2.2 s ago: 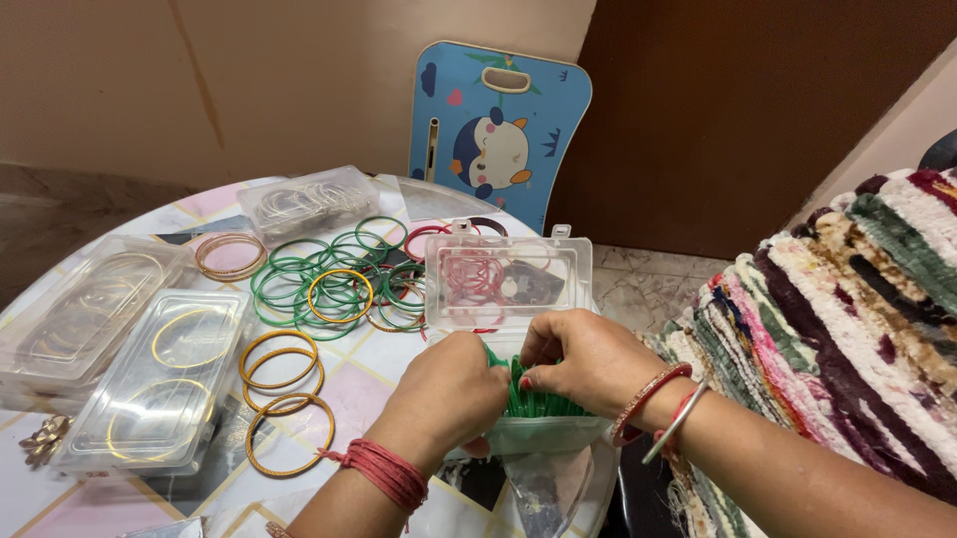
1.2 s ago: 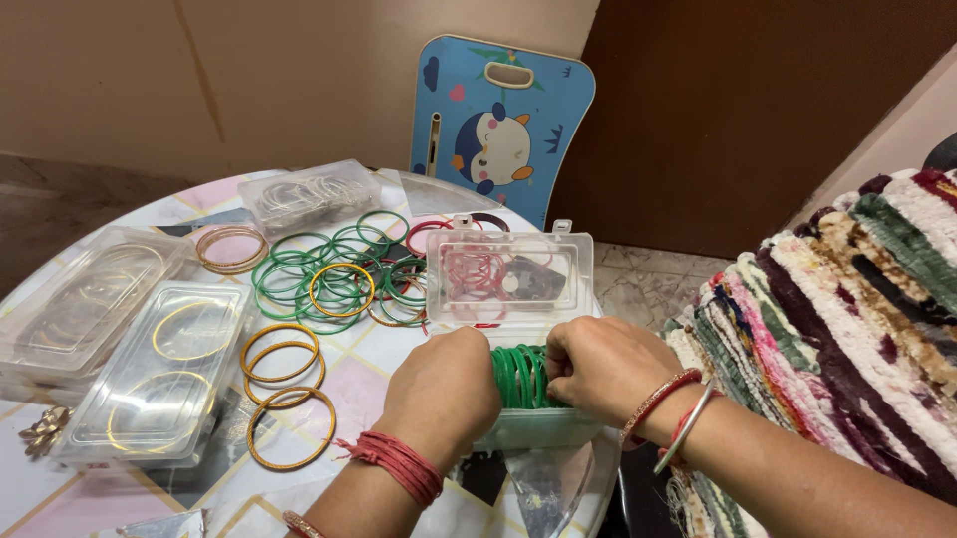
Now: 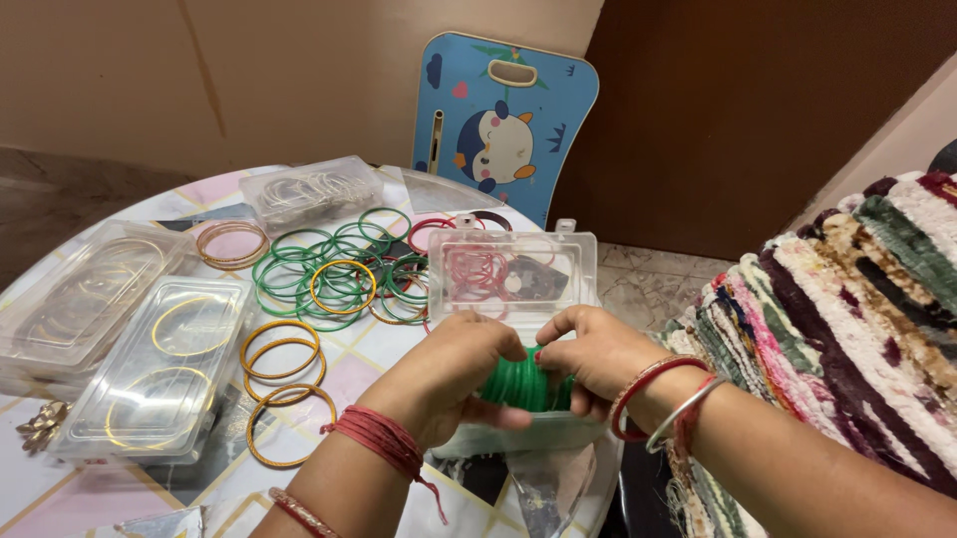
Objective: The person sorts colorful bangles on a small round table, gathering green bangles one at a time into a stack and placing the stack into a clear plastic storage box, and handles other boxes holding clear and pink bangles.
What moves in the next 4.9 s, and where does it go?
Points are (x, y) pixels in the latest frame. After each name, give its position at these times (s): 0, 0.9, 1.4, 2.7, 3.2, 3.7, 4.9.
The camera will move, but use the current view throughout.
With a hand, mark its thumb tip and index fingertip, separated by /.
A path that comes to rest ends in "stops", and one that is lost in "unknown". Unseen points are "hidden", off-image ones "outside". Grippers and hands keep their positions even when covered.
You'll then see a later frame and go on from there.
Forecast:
row of green bangles: (520, 383) (523, 385) (519, 382) (521, 387) (518, 391) (515, 387) (497, 373)
left hand: (522, 345)/(517, 336) (538, 340)/(527, 347) (533, 321)/(552, 350) (523, 300)/(536, 341) (521, 306)/(550, 346) (521, 305)/(542, 350) (496, 291)/(510, 325)
right hand: (542, 357)/(541, 348) (556, 380)/(526, 300) (552, 376)/(566, 368) (554, 385)/(511, 358) (546, 388)/(518, 364) (546, 378)/(534, 360) (515, 350)/(514, 334)

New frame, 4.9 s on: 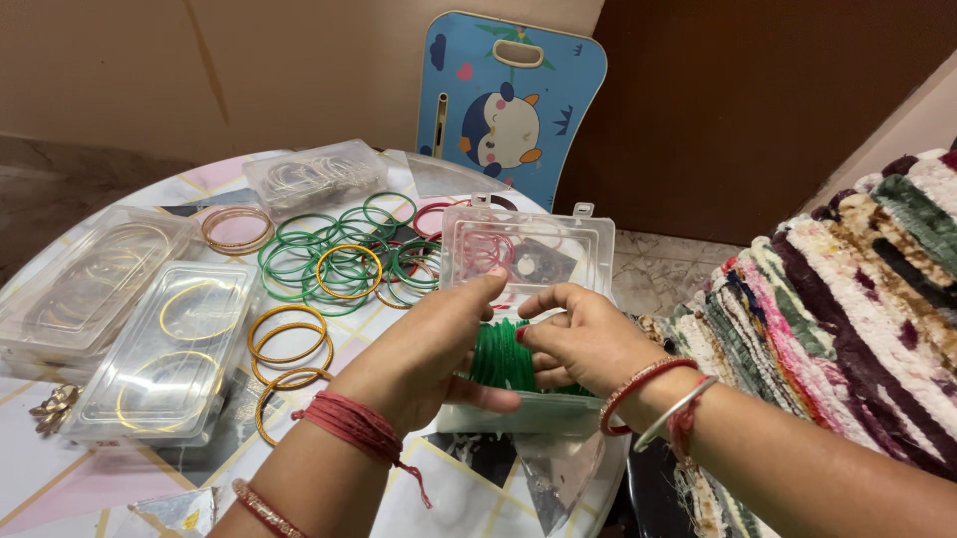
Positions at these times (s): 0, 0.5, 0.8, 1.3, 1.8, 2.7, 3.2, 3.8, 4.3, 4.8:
row of green bangles: (502, 356) (493, 359) (496, 363) (501, 363) (488, 363) (521, 386) (554, 391) (595, 399) (564, 394) (535, 389)
left hand: (501, 273)/(515, 308) (496, 300)/(500, 318) (483, 331)/(472, 307) (468, 356)/(452, 314) (442, 331)/(439, 334) (490, 357)/(508, 355) (520, 365)/(496, 373) (515, 369)/(491, 352) (496, 346)/(494, 335) (517, 347)/(509, 331)
right hand: (521, 333)/(519, 317) (520, 335)/(511, 325) (520, 350)/(510, 337) (517, 352)/(504, 350) (512, 351)/(504, 358) (553, 370)/(525, 379) (546, 388)/(559, 384) (542, 395)/(553, 377) (549, 391)/(547, 386) (544, 387)/(554, 374)

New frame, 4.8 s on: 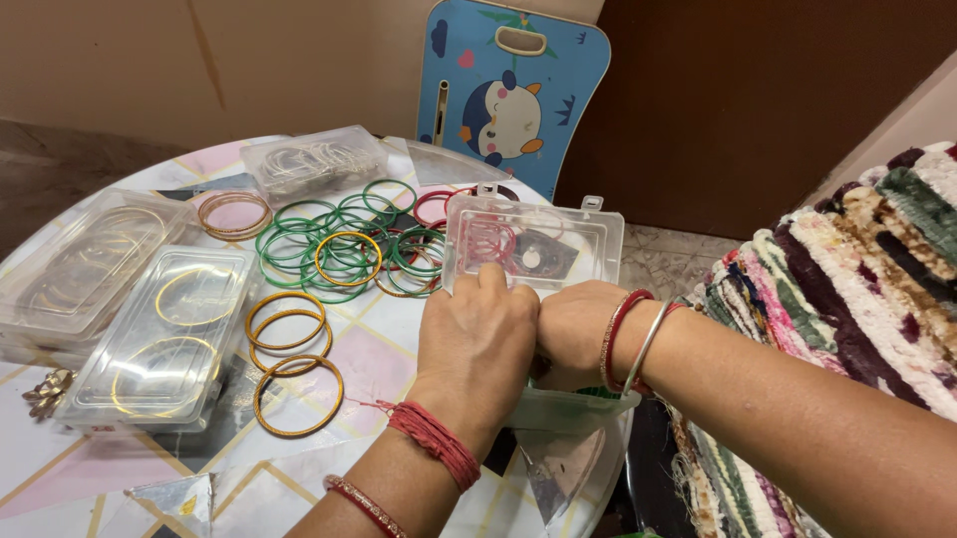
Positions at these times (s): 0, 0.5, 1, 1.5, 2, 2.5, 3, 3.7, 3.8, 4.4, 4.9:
row of green bangles: (535, 380) (539, 380) (533, 375) (490, 358) (480, 355) (479, 358) (482, 356) (481, 358) (482, 360) (526, 364) (504, 355)
left hand: (517, 336)/(509, 320) (515, 339)/(506, 331) (507, 341)/(492, 338) (427, 297)/(427, 306) (459, 296)/(445, 317) (479, 313)/(446, 330) (491, 344)/(435, 308) (480, 310)/(443, 338) (477, 303)/(442, 332) (471, 291)/(473, 284) (485, 296)/(490, 290)
right hand: (544, 378)/(555, 364) (556, 385)/(558, 368) (550, 382)/(531, 382) (517, 355)/(508, 366) (514, 329)/(516, 342) (510, 313)/(504, 340) (504, 313)/(487, 341) (509, 297)/(504, 341) (517, 296)/(513, 340) (578, 301)/(568, 319) (519, 386)/(556, 394)

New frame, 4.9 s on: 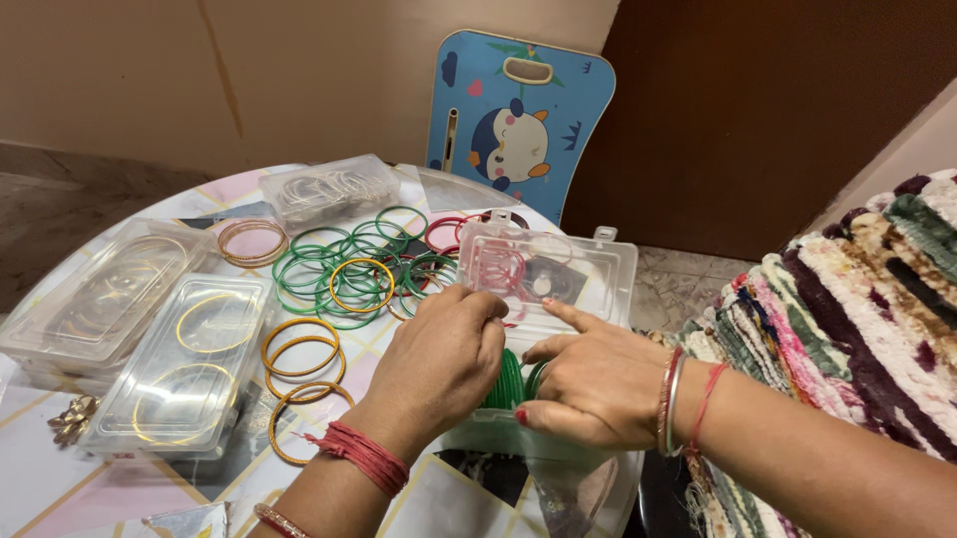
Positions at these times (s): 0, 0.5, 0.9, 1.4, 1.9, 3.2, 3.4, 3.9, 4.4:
row of green bangles: (511, 381) (514, 382) (525, 390) (540, 399) (555, 410) (510, 382) stops
left hand: (493, 324)/(498, 317) (494, 327)/(497, 315) (534, 375)/(545, 370) (531, 396)/(521, 395) (537, 389)/(539, 397) (520, 313)/(517, 294) (565, 342)/(572, 317) (448, 254)/(442, 230) (332, 216)/(334, 216)
right hand: (526, 413)/(563, 421) (515, 424)/(592, 417) (555, 432)/(578, 427) (571, 430)/(598, 425) (585, 412)/(572, 406) (614, 279)/(602, 276) (647, 319)/(648, 326) (568, 268)/(581, 230) (474, 215)/(494, 178)

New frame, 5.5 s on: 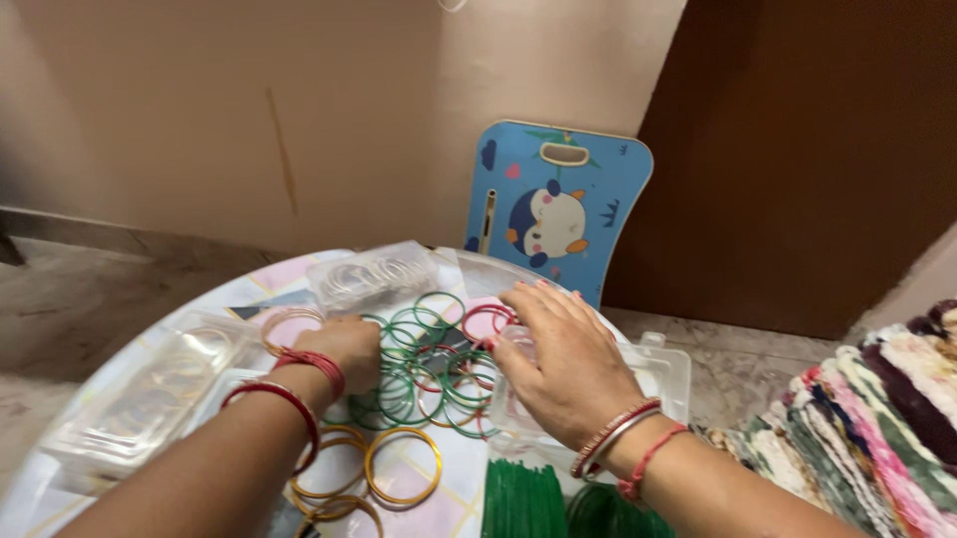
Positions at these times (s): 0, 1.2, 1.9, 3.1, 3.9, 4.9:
gathered stack of green bangles: (386, 369) (456, 352) (476, 355) (489, 339) (496, 381) (601, 400)
left hand: (360, 364)/(368, 346) (430, 359)/(431, 345) (383, 407)/(394, 407) (450, 312)/(441, 337) (374, 421)/(371, 427) (569, 406)/(538, 372)
right hand: (498, 343)/(508, 297) (461, 377)/(468, 379) (474, 318)/(470, 335) (503, 300)/(484, 308) (500, 317)/(481, 322) (607, 329)/(572, 353)

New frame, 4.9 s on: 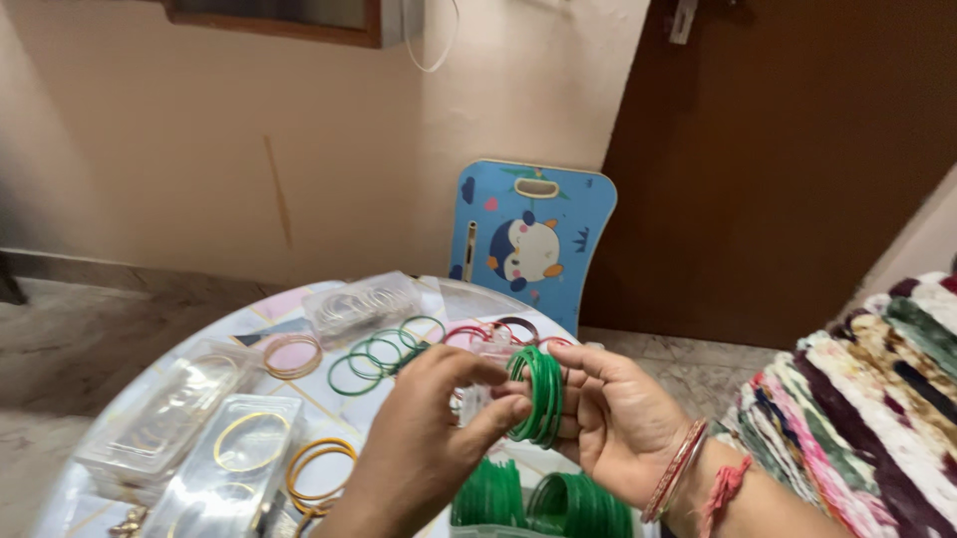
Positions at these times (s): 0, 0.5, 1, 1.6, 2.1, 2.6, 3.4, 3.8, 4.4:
gathered stack of green bangles: (535, 396) (567, 443) (570, 446) (587, 430) (573, 466) (559, 477) (560, 487) (573, 497) (577, 493)
left hand: (523, 409)/(500, 381) (577, 497)/(565, 376) (580, 495)/(561, 380) (582, 431)/(559, 434) (599, 458)/(598, 476) (581, 463)/(573, 497) (563, 488)/(536, 486) (572, 496)/(552, 490) (572, 492)/(545, 460)
right hand: (560, 345)/(532, 366) (580, 397)/(544, 408) (576, 415)/(541, 423) (583, 394)/(575, 401) (572, 402)/(565, 425) (617, 405)/(617, 441) (618, 429)/(616, 446) (632, 450)/(640, 464) (647, 481)/(656, 486)

